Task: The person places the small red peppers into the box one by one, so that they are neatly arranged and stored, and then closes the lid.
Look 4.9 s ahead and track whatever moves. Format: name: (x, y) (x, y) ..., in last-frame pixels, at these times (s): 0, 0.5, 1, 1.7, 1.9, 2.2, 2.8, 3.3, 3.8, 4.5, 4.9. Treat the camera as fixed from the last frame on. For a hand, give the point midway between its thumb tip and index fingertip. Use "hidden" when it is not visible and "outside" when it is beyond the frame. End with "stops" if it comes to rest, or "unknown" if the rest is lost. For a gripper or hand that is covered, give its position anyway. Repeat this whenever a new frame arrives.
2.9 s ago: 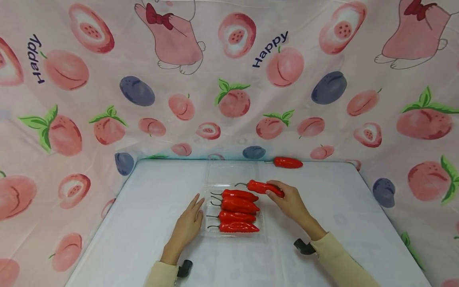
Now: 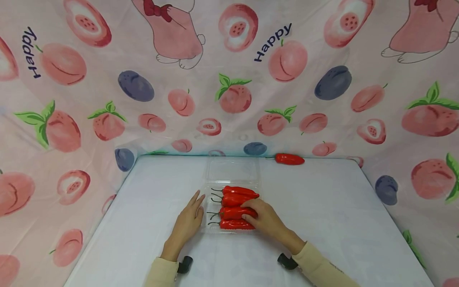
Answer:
right hand: (243, 212) (242, 213) (247, 202) (261, 186) (266, 181) (273, 177) (283, 171) (287, 168) (287, 164) (292, 160) (293, 161)

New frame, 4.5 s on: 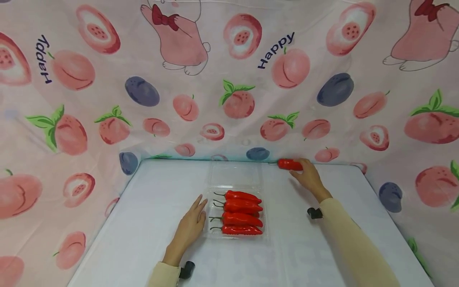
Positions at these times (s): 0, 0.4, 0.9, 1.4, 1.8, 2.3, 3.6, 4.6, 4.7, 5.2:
small red pepper: (290, 164) (290, 164) (290, 164) (290, 164) (289, 166) (291, 169) (289, 169) (282, 169) (281, 170) (278, 174)
right hand: (295, 166) (296, 166) (295, 168) (293, 167) (294, 169) (297, 170) (296, 169) (290, 169) (289, 169) (285, 173)

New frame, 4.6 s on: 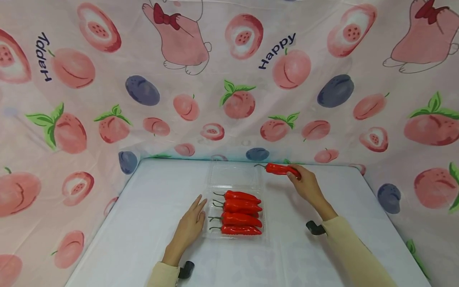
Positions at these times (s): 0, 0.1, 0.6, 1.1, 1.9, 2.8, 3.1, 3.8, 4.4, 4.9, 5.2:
small red pepper: (282, 170) (281, 170) (278, 175) (269, 181) (259, 193) (248, 204) (245, 207) (243, 208) (242, 210) (241, 215) (241, 214)
right hand: (289, 169) (289, 170) (285, 174) (276, 180) (265, 192) (255, 203) (252, 206) (250, 209) (248, 210) (247, 214) (249, 210)

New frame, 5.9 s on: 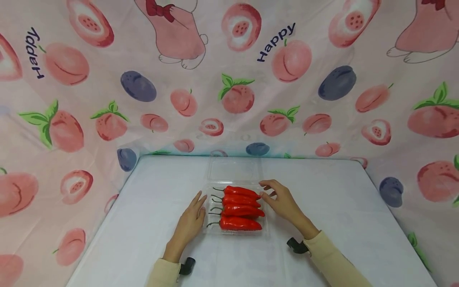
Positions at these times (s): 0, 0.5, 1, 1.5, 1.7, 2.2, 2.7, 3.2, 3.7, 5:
right hand: (261, 189) (266, 181) (268, 172) (265, 170) (264, 170) (263, 172) (262, 170) (263, 168) (265, 167) (267, 169)

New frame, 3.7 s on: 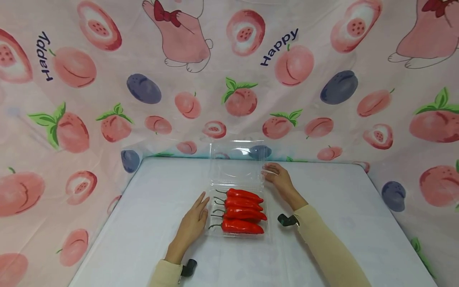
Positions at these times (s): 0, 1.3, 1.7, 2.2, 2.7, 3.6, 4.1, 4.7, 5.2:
left hand: (211, 203) (211, 201) (212, 200) (211, 196) (201, 171) (208, 164) (206, 172) (206, 182) (208, 189)
right hand: (267, 170) (269, 172) (270, 174) (272, 178) (272, 179) (271, 178) (275, 178) (274, 187) (274, 194)

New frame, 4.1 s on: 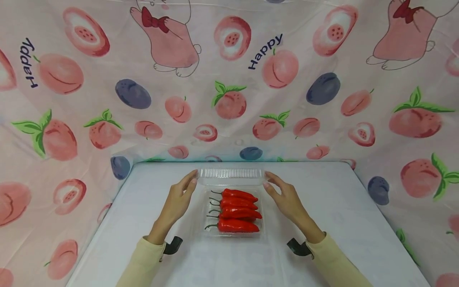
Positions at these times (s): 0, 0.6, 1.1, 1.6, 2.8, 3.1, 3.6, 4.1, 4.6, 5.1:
clear plastic box with hinged lid: (233, 206) (232, 208) (233, 208) (234, 204) (238, 195) stops
left hand: (199, 174) (199, 185) (201, 192) (205, 194) (210, 195) (210, 197) (210, 200) (209, 204) stops
right hand: (266, 178) (266, 187) (266, 194) (267, 195) (267, 196) (267, 198) (267, 200) stops

